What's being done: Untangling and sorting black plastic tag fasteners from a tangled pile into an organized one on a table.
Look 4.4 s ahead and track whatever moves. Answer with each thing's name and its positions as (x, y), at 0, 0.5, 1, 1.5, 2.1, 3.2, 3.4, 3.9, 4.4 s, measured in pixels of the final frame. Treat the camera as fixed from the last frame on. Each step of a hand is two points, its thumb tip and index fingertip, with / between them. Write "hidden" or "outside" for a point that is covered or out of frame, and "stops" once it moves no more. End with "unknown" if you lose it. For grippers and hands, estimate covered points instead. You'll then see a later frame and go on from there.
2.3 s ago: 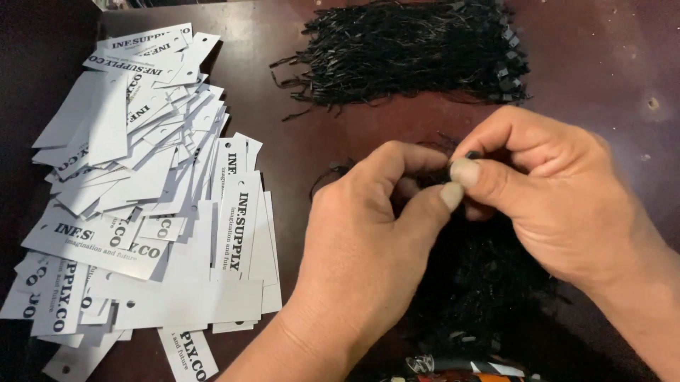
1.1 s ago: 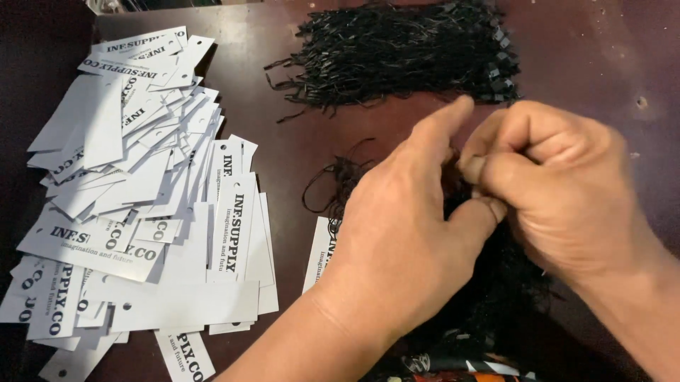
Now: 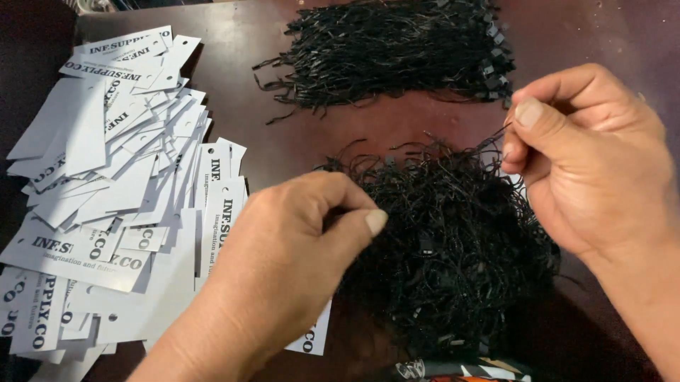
black string tag fastener: (452, 164) (411, 84) (417, 47) (411, 54) hidden hidden hidden hidden hidden
black string tag fastener: hidden hidden hidden hidden hidden hidden (340, 179) (351, 161) (385, 177)
left hand: (375, 217)/(369, 237) (289, 111)/(303, 115) (311, 63)/(302, 77) (309, 75)/(304, 87) (292, 135)/(288, 143) (333, 208)/(327, 213) (337, 186)/(333, 174) (331, 151)/(352, 165) (369, 153)/(384, 151)
right hand: (512, 106)/(528, 101) (530, 51)/(539, 43) (520, 24)/(528, 17) (502, 33)/(508, 33) (495, 78)/(485, 55) (423, 159)/(418, 157) (428, 157)/(422, 150) (424, 168)/(415, 154) (386, 203)/(396, 181)

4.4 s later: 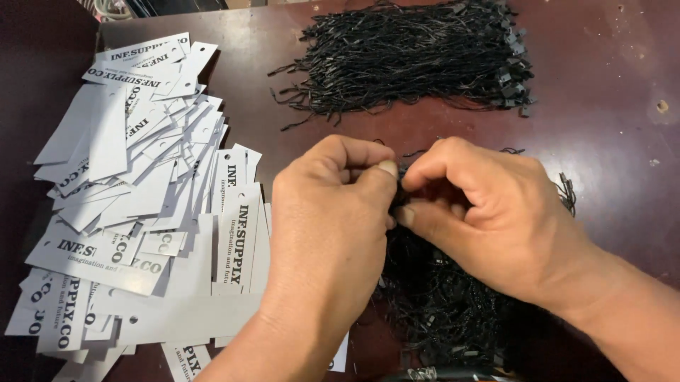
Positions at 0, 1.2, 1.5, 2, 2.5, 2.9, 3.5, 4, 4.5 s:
black string tag fastener: (399, 189) (413, 171) (450, 180) (452, 166) (410, 145) (448, 160) (427, 65) (431, 55) (433, 59)
left hand: (384, 165)/(399, 163) (364, 179)/(366, 187) (455, 204)/(437, 124) (434, 195)/(390, 113) (304, 150)/(288, 167) (422, 179)/(423, 189) (322, 78)/(327, 96) (327, 74)/(333, 88) (334, 76)/(338, 91)
right hand: (400, 213)/(410, 193) (454, 154)/(461, 154) (446, 157)/(456, 160) (472, 136)/(469, 136) (500, 118)/(490, 125) (473, 132)/(468, 135) (533, 45)/(545, 47) (533, 34)/(536, 37) (531, 35)/(534, 38)

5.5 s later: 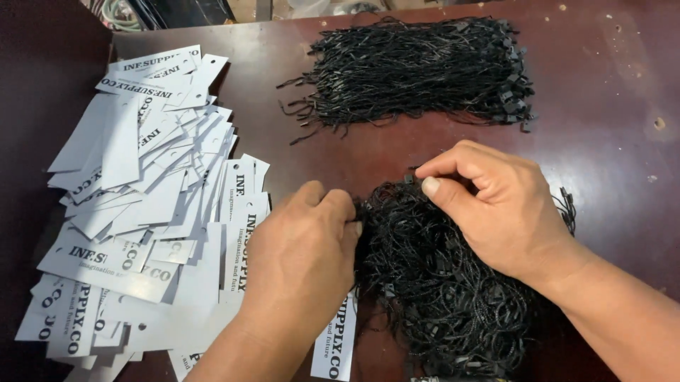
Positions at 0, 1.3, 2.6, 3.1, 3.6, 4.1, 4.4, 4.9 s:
black string tag fastener: hidden hidden (407, 197) (425, 188) (434, 212) (439, 202) (414, 211) (426, 222)
left hand: (351, 224)/(341, 229) (360, 217)/(349, 214) (398, 196)/(396, 188) (378, 188)/(369, 176) (412, 222)/(425, 207) (435, 191)/(425, 238) (388, 196)/(373, 219) (410, 222)/(399, 238)
right hand: (428, 182)/(422, 180) (428, 182)/(423, 179) (418, 212)/(418, 201) (433, 193)/(426, 188) (431, 210)/(425, 200) (424, 218)/(434, 216) (432, 231)/(439, 238) (426, 233)/(426, 231)

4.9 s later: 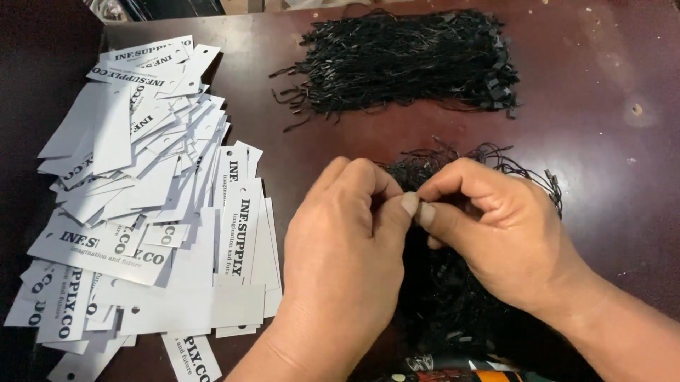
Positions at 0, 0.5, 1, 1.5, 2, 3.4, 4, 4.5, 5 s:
black string tag fastener: (418, 199) (420, 196) (438, 168) (464, 193) (439, 165) (421, 61) hidden hidden hidden
left hand: (402, 198)/(392, 213) (401, 161)/(391, 179) (380, 205)/(379, 213) (457, 205)/(463, 180) (399, 192)/(406, 210) (321, 71)/(321, 81) (300, 115)/(312, 107) (395, 277)/(370, 269) (376, 195)/(383, 196)
right hand: (418, 212)/(417, 210) (411, 220)/(422, 193) (500, 117)/(483, 129) (460, 156)/(460, 162) (472, 139)/(473, 132) (519, 57)/(517, 54) (489, 92)/(483, 78) (423, 173)/(416, 170) (383, 242)/(392, 230)

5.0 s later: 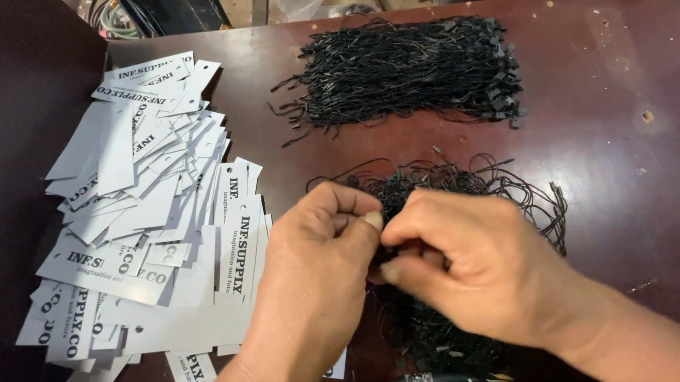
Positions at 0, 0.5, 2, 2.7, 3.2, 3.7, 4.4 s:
black string tag fastener: (381, 233) (383, 237) (436, 163) (427, 66) (422, 71) hidden hidden
left hand: (375, 216)/(382, 216) (362, 216)/(365, 204) (340, 198)/(347, 226) (323, 79)/(327, 85) (324, 86)/(324, 82) (342, 222)/(342, 202) (420, 259)/(383, 207)
right hand: (381, 265)/(390, 254) (407, 239)/(398, 234) (532, 103)/(536, 98) (522, 56)/(530, 54) (518, 57)/(516, 47) (430, 221)/(423, 211) (469, 196)/(457, 202)

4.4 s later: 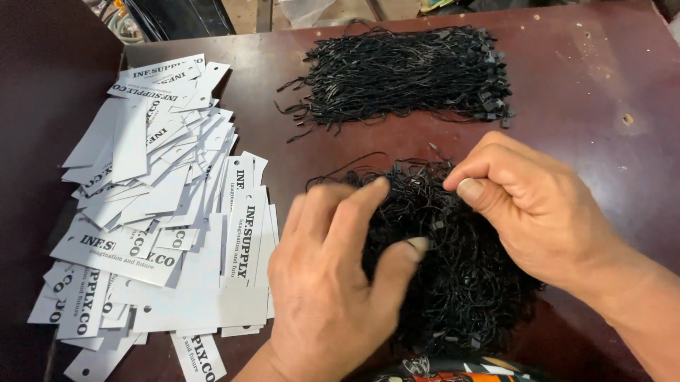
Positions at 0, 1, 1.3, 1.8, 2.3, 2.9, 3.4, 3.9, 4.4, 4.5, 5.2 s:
black string tag fastener: hidden (496, 204) (482, 206) (475, 215) (502, 188) (475, 190) (444, 66) (431, 62) (413, 76) (414, 76) hidden
left hand: (415, 233)/(382, 186) (503, 231)/(489, 162) (485, 209)/(489, 202) (466, 208)/(458, 231) (425, 235)/(427, 215) (415, 209)/(427, 228) (330, 91)/(340, 100) (332, 65)/(332, 75) (316, 85)/(325, 93) (321, 87)/(328, 93) (343, 222)/(350, 216)
right hand: (460, 182)/(450, 189) (497, 187)/(507, 167) (498, 210)/(489, 184) (475, 213)/(473, 211) (573, 146)/(570, 140) (516, 150)/(517, 137) (551, 44)/(563, 32) (526, 62)/(528, 54) (501, 72)/(504, 63) (501, 72)/(504, 62) (427, 204)/(422, 204)

